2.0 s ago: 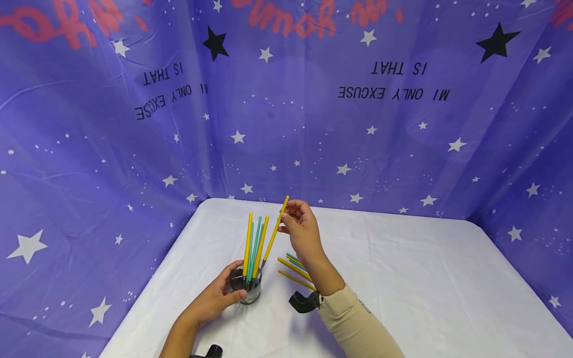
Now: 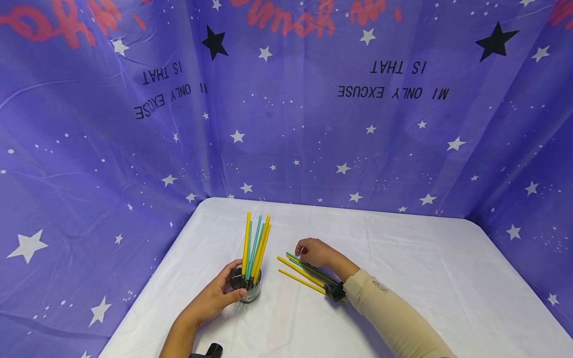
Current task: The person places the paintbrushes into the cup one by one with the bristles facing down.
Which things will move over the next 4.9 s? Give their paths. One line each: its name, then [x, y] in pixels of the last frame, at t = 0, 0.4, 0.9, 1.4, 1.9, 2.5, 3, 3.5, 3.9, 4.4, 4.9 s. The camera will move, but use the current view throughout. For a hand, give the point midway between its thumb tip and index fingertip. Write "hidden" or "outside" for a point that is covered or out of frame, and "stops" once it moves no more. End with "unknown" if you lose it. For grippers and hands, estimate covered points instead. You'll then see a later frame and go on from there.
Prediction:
teal paintbrush: [316, 270] [316, 270] [316, 267] [313, 261] [300, 256] [285, 243] [275, 238] [266, 247] [262, 257] stops
right hand: [298, 259] [300, 261] [300, 257] [297, 246] [291, 236] [288, 219] [283, 217] [273, 228] [267, 240] [278, 251] [291, 255]

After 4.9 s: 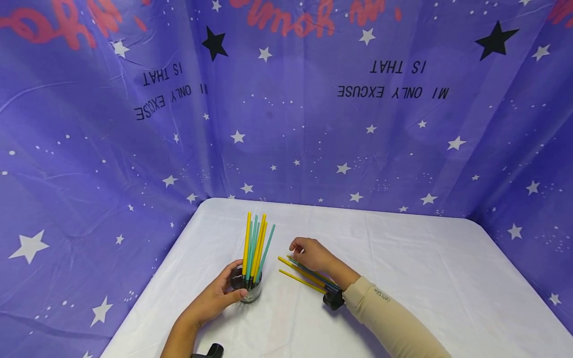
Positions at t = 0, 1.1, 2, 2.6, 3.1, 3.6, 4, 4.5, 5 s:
thin yellow paintbrush: [315, 273] [315, 273] [315, 273] [316, 271] [311, 267] [295, 258] [288, 248] [279, 238] [264, 256]
right hand: [292, 255] [298, 263] [300, 259] [301, 261] [296, 253] [288, 236] [291, 223] [287, 220] [271, 239]

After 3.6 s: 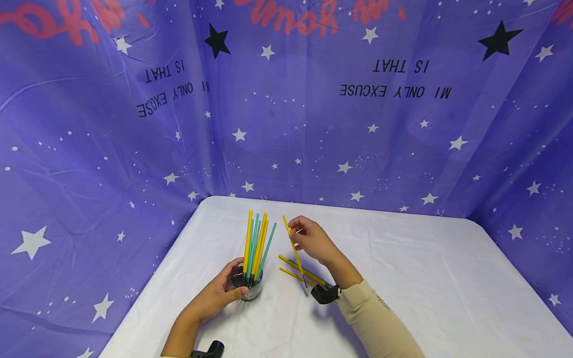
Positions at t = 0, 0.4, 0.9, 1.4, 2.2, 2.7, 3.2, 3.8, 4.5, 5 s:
thin yellow paintbrush: [296, 256] [289, 247] [280, 236] [265, 254] stops
teal paintbrush: [318, 275] [318, 275] [318, 275] [318, 275] [318, 275] [318, 275] [318, 275] [318, 276] [314, 265] [300, 253]
right hand: [289, 234] [292, 222] [288, 218] [272, 237] [278, 256] [292, 258] [295, 264] [295, 264] [294, 246] [289, 224]

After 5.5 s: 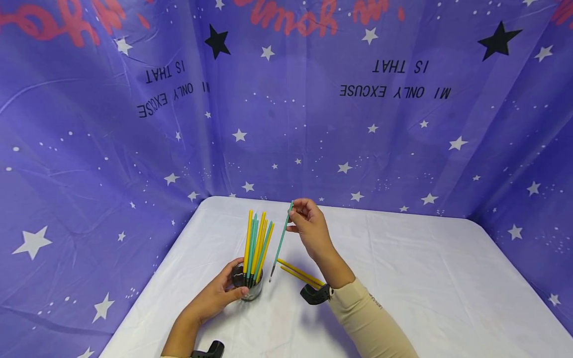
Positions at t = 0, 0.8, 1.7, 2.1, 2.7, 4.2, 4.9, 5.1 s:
teal paintbrush: [281, 242] [264, 255] stops
wide yellow paintbrush: [309, 277] [309, 277] [309, 277] [309, 277] [307, 273] [284, 241] [266, 253] [264, 256]
right hand: [290, 209] [270, 233] [285, 259] [289, 267] [288, 261] [291, 216] [274, 231] [270, 238]

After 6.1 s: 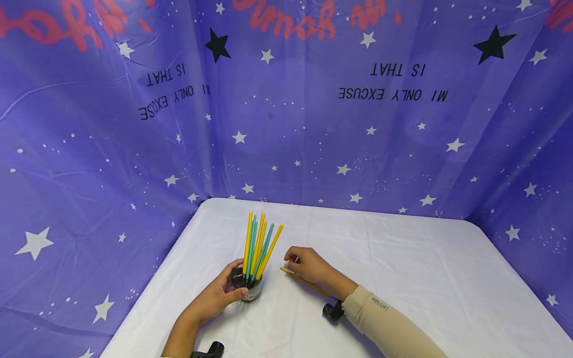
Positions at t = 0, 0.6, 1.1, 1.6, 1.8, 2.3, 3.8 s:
fine-tipped yellow paintbrush: [312, 285] [313, 285] [310, 280] [301, 270] [298, 268] [288, 259] [264, 264]
right hand: [286, 266] [288, 277] [289, 262] [290, 245] [290, 241] [291, 229] [274, 262]

